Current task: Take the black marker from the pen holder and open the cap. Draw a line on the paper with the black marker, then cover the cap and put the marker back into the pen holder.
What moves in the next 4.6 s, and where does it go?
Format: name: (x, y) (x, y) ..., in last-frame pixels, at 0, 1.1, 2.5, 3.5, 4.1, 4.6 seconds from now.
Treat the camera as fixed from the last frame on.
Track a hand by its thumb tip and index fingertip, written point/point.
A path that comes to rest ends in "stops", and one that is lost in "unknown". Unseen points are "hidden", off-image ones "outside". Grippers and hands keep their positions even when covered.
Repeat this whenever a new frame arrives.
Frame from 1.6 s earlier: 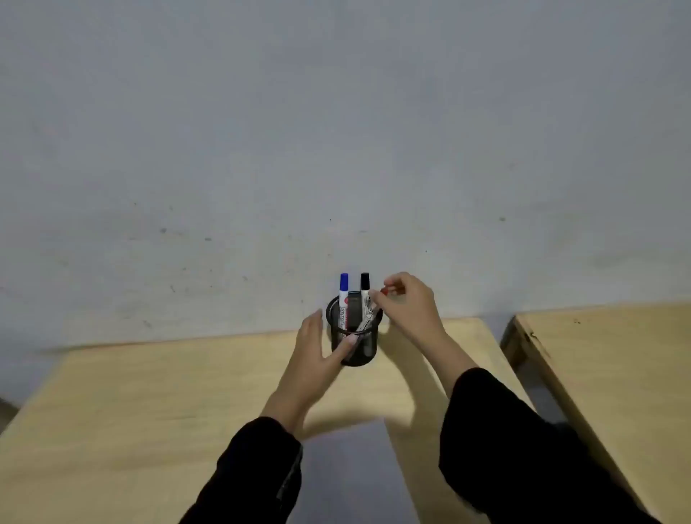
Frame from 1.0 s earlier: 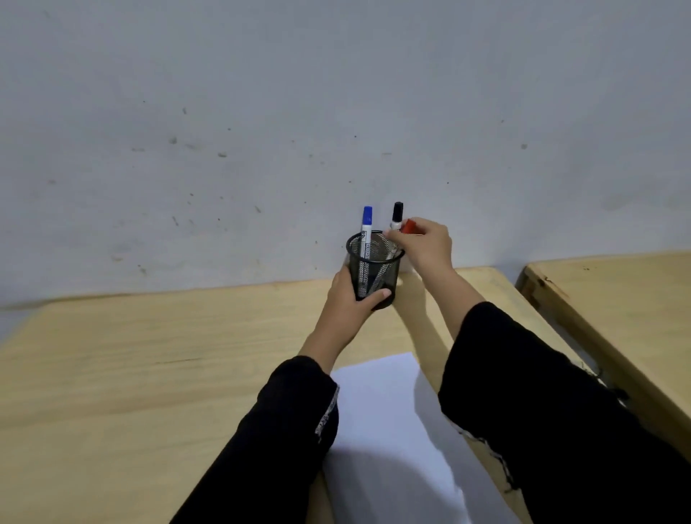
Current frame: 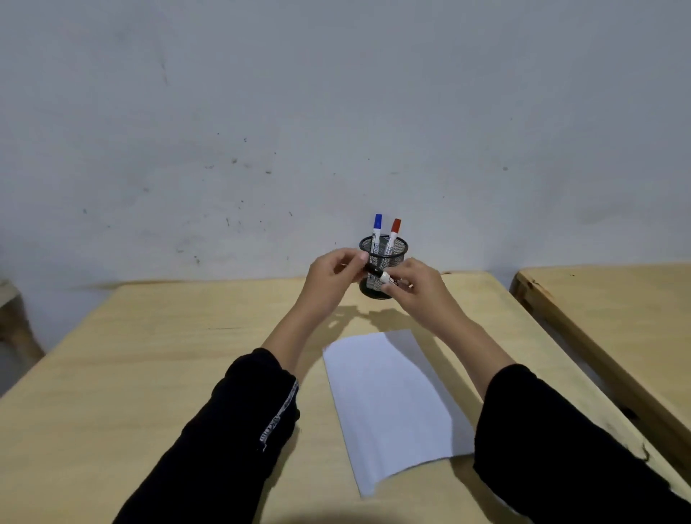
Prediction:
black marker: (389, 280) (428, 293) (407, 295) (359, 320) (355, 321) (372, 322)
black marker cap: (373, 270) (372, 293) hidden (299, 350) stops
left hand: (364, 260)/(370, 262) (364, 298)/(368, 286) (335, 372)/(321, 343) (344, 402)/(335, 366) (344, 402)/(335, 365) (345, 407)/(336, 373)
right hand: (383, 286)/(374, 276) (385, 288)/(386, 287) (366, 303)/(365, 300) (331, 339)/(337, 337) (331, 344)/(339, 344) (335, 330)/(337, 325)

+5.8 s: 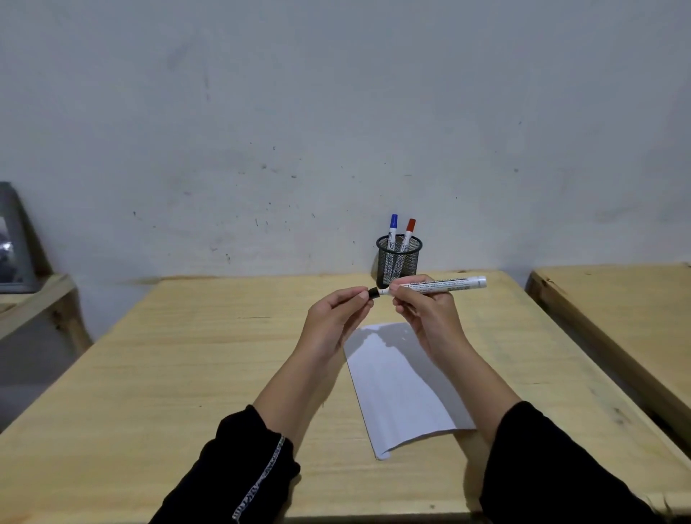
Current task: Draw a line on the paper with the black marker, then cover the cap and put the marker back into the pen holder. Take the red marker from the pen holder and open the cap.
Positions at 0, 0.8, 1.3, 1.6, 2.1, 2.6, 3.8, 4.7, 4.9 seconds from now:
black marker: (434, 286) (444, 289) (410, 234) (416, 267) (442, 205) (422, 231) (415, 222) stops
black marker cap: (373, 293) (389, 297) (378, 216) (407, 231) (465, 179) (432, 211) (419, 225) stops
left hand: (365, 298)/(367, 290) (383, 301)/(387, 296) (374, 214)/(377, 212) (409, 219)/(411, 216) (397, 250)/(377, 241) (414, 266)/(396, 251) (413, 269)/(394, 255) (418, 265)/(394, 258) (414, 264)/(389, 262)
right hand: (390, 287)/(396, 284) (397, 295)/(401, 290) (433, 254)/(438, 246) (412, 285)/(410, 271) (424, 214)/(429, 209) (414, 231)/(412, 230) (407, 234)/(402, 234) (409, 240)/(411, 248) (403, 239)/(403, 246)

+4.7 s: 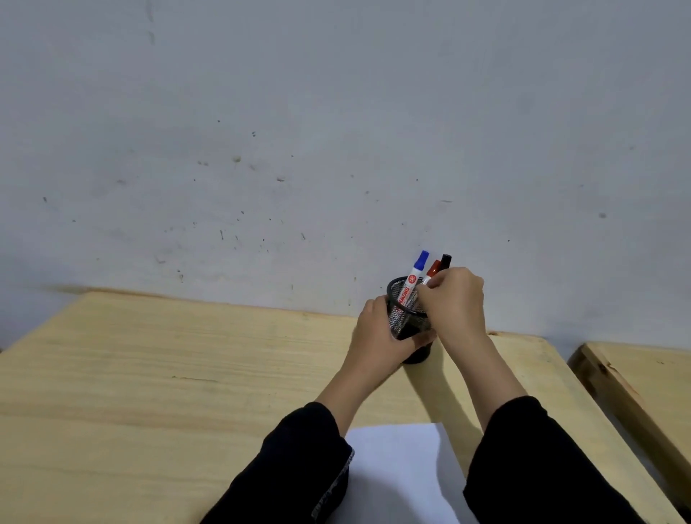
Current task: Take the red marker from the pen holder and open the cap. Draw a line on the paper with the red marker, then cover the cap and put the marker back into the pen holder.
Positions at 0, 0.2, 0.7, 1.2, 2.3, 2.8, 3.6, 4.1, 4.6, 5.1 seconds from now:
red marker: (421, 290) (414, 289) (409, 290) (402, 285) (498, 258) (554, 454) outside outside (548, 509) (449, 448)
red marker cap: (434, 268) (427, 266) (420, 266) (406, 262) (518, 219) (488, 374) (469, 505) (385, 430) (287, 427) (286, 436)
left hand: (438, 332)/(403, 308) (433, 329)/(395, 313) (423, 334)/(391, 311) (426, 331)/(392, 309) (415, 337)/(392, 309) (451, 321)/(470, 331) (435, 441)/(455, 432) (371, 387)/(385, 406) (292, 422)/(295, 426) (349, 519)/(339, 491)
right hand: (429, 290)/(429, 302) (420, 287)/(419, 296) (414, 282)/(416, 292) (405, 282)/(406, 287) (483, 242)/(496, 234) (480, 368)/(480, 368) (552, 471)/(565, 466) (480, 422)/(488, 409) (436, 417)/(442, 411) (373, 387)/(383, 386)

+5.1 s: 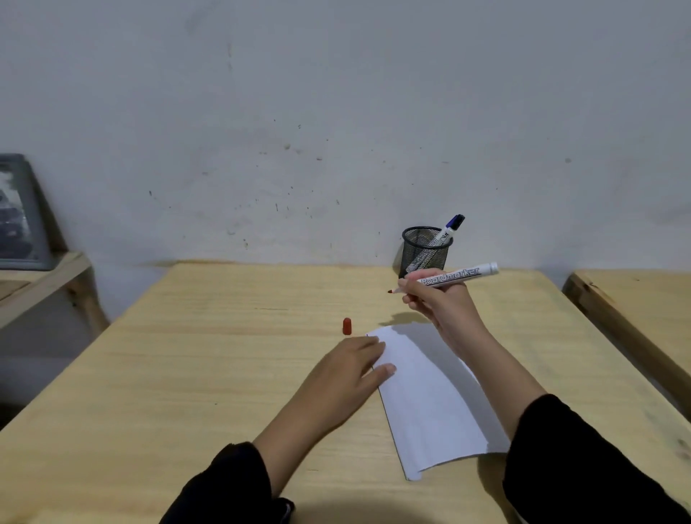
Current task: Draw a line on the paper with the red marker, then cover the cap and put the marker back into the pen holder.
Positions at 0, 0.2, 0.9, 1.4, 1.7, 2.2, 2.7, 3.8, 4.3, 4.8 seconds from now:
red marker: (446, 279) (415, 291) (405, 308) (404, 309) (404, 308) (404, 309) (418, 312) (471, 304) (479, 307) (482, 307)
red marker cap: (347, 326) (347, 326) (347, 326) (347, 326) (347, 326) (347, 326) (347, 326) (385, 308) (417, 316) (422, 315)
left hand: (392, 362)/(383, 357) (392, 369)/(379, 363) (390, 372)/(385, 345) (389, 372)/(386, 345) (390, 372)/(386, 345) (390, 373)/(385, 344) (388, 375)/(383, 347) (382, 313)/(385, 305) (412, 319)/(416, 309) (414, 317)/(419, 309)
right hand: (401, 282)/(407, 280) (377, 297)/(380, 304) (373, 321)/(389, 318) (373, 323)/(389, 323) (374, 325)/(390, 320) (374, 328)/(390, 320) (382, 310)/(396, 310) (427, 300)/(433, 298) (427, 310)/(436, 307) (432, 309)/(437, 305)

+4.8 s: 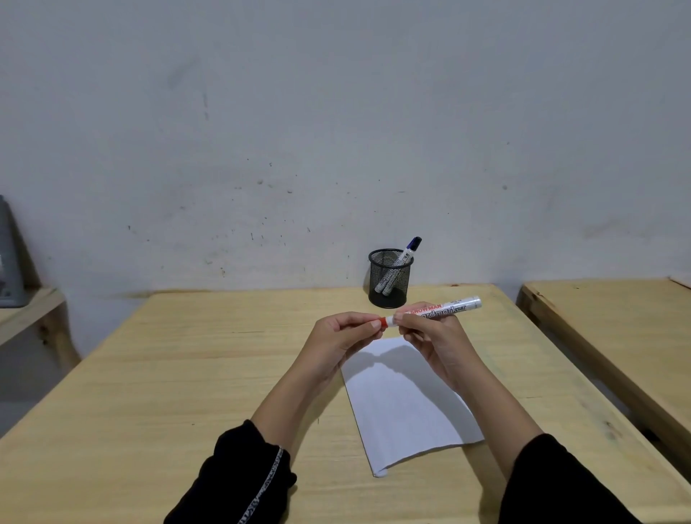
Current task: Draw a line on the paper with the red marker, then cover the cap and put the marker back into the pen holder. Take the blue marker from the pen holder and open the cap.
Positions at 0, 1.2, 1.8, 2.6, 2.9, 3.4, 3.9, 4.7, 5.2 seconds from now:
red marker: (431, 312) (411, 277) (434, 228) (403, 263) (398, 265) stops
blue marker: (395, 267) (395, 267) (395, 267) (395, 267) (395, 261) (399, 250) (410, 218) (409, 290) (405, 295)
red marker cap: (382, 323) (391, 239) (459, 212) (416, 246) stops
blue marker cap: (411, 244) (411, 244) (411, 244) (411, 244) (409, 239) (407, 229) (420, 192) (398, 279) (365, 285)
left hand: (378, 326)/(383, 320) (390, 240)/(391, 229) (392, 278)/(361, 277) (402, 283)/(387, 266) (403, 284)/(387, 266) (401, 284)/(387, 263) (385, 281)/(370, 269) (395, 269)/(400, 273) (358, 280)/(360, 276)
right hand: (393, 318)/(397, 314) (411, 298)/(409, 285) (418, 240)/(424, 231) (407, 252)/(414, 246) (401, 247)/(413, 246) (398, 238)/(404, 235) (412, 202)/(419, 196) (398, 290)/(394, 279) (413, 303)/(408, 294)

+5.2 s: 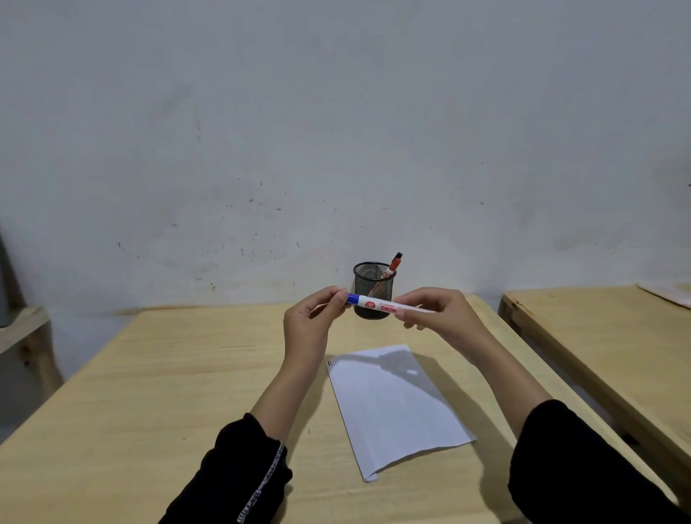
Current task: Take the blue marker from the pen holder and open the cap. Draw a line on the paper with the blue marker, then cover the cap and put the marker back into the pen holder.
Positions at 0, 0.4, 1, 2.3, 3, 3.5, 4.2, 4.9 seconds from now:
blue marker: (390, 307) (413, 291) (405, 307) (386, 317) (368, 330) (366, 332) (377, 333) (402, 315)
blue marker cap: (352, 298) (371, 303) (359, 313) (303, 353) stops
left hand: (345, 294)/(347, 290) (363, 307)/(366, 302) (351, 315)/(353, 310) (349, 386)/(341, 357) (354, 398)/(348, 379) (354, 400)/(346, 380) (355, 402)/(348, 374) (305, 353)/(308, 349)
right hand: (397, 314)/(392, 305) (404, 287)/(405, 285) (374, 304)/(375, 304) (353, 319)/(357, 317) (340, 341)/(348, 339) (337, 343)/(343, 343) (345, 342)/(349, 340) (371, 318)/(372, 313)

